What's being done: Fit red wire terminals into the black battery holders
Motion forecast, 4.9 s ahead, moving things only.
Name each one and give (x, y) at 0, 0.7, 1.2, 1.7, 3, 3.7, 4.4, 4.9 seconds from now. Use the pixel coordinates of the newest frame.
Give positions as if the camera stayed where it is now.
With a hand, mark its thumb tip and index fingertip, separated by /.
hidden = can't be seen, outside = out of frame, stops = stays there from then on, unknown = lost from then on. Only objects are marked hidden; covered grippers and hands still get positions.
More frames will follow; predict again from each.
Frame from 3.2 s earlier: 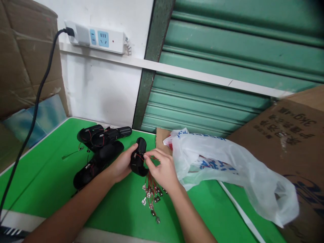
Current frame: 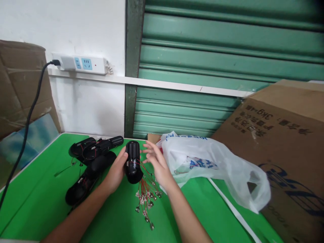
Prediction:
black battery holder with red wires: (133, 162) (133, 163) (133, 164) (134, 163) (133, 163) (135, 164) (143, 154) (141, 156)
left hand: (130, 151)/(134, 144) (136, 159)/(132, 142) (135, 160)/(132, 143) (135, 160)/(132, 143) (135, 160)/(134, 146) (135, 159)/(133, 143) (111, 217)/(121, 175) unknown
right hand: (148, 153)/(145, 142) (138, 159)/(138, 143) (137, 160)/(139, 144) (137, 160)/(139, 144) (136, 159)/(136, 147) (137, 158)/(135, 152) (145, 154)/(147, 147) (145, 155)/(146, 148)

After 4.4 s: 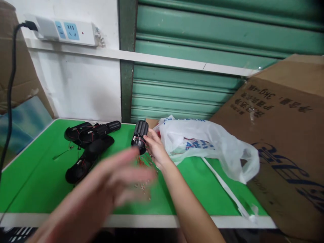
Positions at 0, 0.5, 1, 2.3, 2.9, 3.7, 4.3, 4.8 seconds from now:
black battery holder with red wires: (140, 137) (138, 139) (137, 140) (132, 142) (131, 142) (132, 142) (130, 141) (114, 148)
right hand: (142, 137)/(144, 130) (142, 138)/(143, 131) (140, 138)/(141, 132) (136, 141)/(137, 138) (137, 141)/(137, 138) (136, 141)/(137, 138) (135, 140)/(138, 137) (135, 149)/(130, 143)

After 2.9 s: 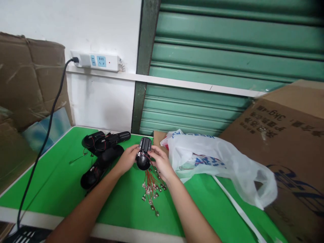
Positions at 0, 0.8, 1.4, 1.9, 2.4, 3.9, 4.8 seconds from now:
black battery holder with red wires: (144, 153) (144, 153) (143, 152) (134, 157) (66, 161) (55, 153) (55, 153)
black battery holder with red wires: (93, 139) (93, 139) (93, 139) (93, 139) (93, 139) hidden (92, 133)
left hand: (143, 148)/(145, 148) (147, 152)/(148, 147) (146, 155)/(143, 141) (137, 170)/(135, 150) (69, 162)/(61, 155) unknown
right hand: (147, 152)/(148, 149) (147, 152)/(148, 149) (147, 151)/(149, 149) (148, 160)/(142, 154) (146, 159)/(136, 158) (145, 157)/(137, 155) (142, 158)/(137, 157)

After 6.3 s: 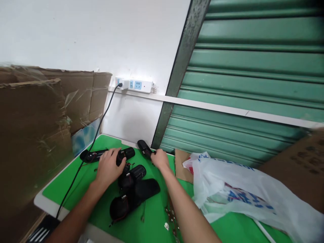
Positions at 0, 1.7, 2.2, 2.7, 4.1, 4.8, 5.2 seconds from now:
black battery holder with red wires: (125, 155) (136, 152) stops
black battery holder with red wires: (145, 150) (176, 160) (170, 163) (172, 162) (181, 194) (181, 176) (178, 178)
right hand: (153, 155)/(151, 157) (179, 166)/(178, 170) (176, 169)/(175, 174) (178, 167)/(177, 172) (182, 176)/(175, 171) (181, 169)/(177, 170) (182, 166)/(182, 165)

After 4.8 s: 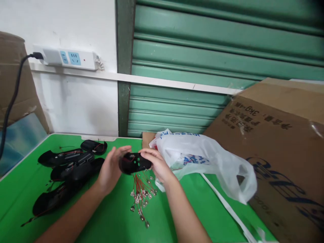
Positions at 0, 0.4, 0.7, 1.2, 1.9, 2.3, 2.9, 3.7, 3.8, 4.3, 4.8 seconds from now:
black battery holder with red wires: (135, 163) (132, 166) (130, 163) (131, 162) (129, 160) stops
left hand: (118, 146)/(132, 149) (132, 153)/(143, 164) (128, 149)/(133, 149) (129, 159)/(128, 146) (128, 160)/(126, 144) (129, 160)/(128, 144) (130, 162)/(130, 145) stops
right hand: (139, 154)/(137, 155) (139, 151)/(141, 149) (134, 152)/(140, 154) (135, 154)/(141, 150) (132, 159)/(125, 156) (132, 161)/(127, 163) (134, 162)/(134, 156) (134, 162)/(133, 156) (134, 162)/(133, 156) (133, 163)/(130, 160) (132, 163)/(124, 161)

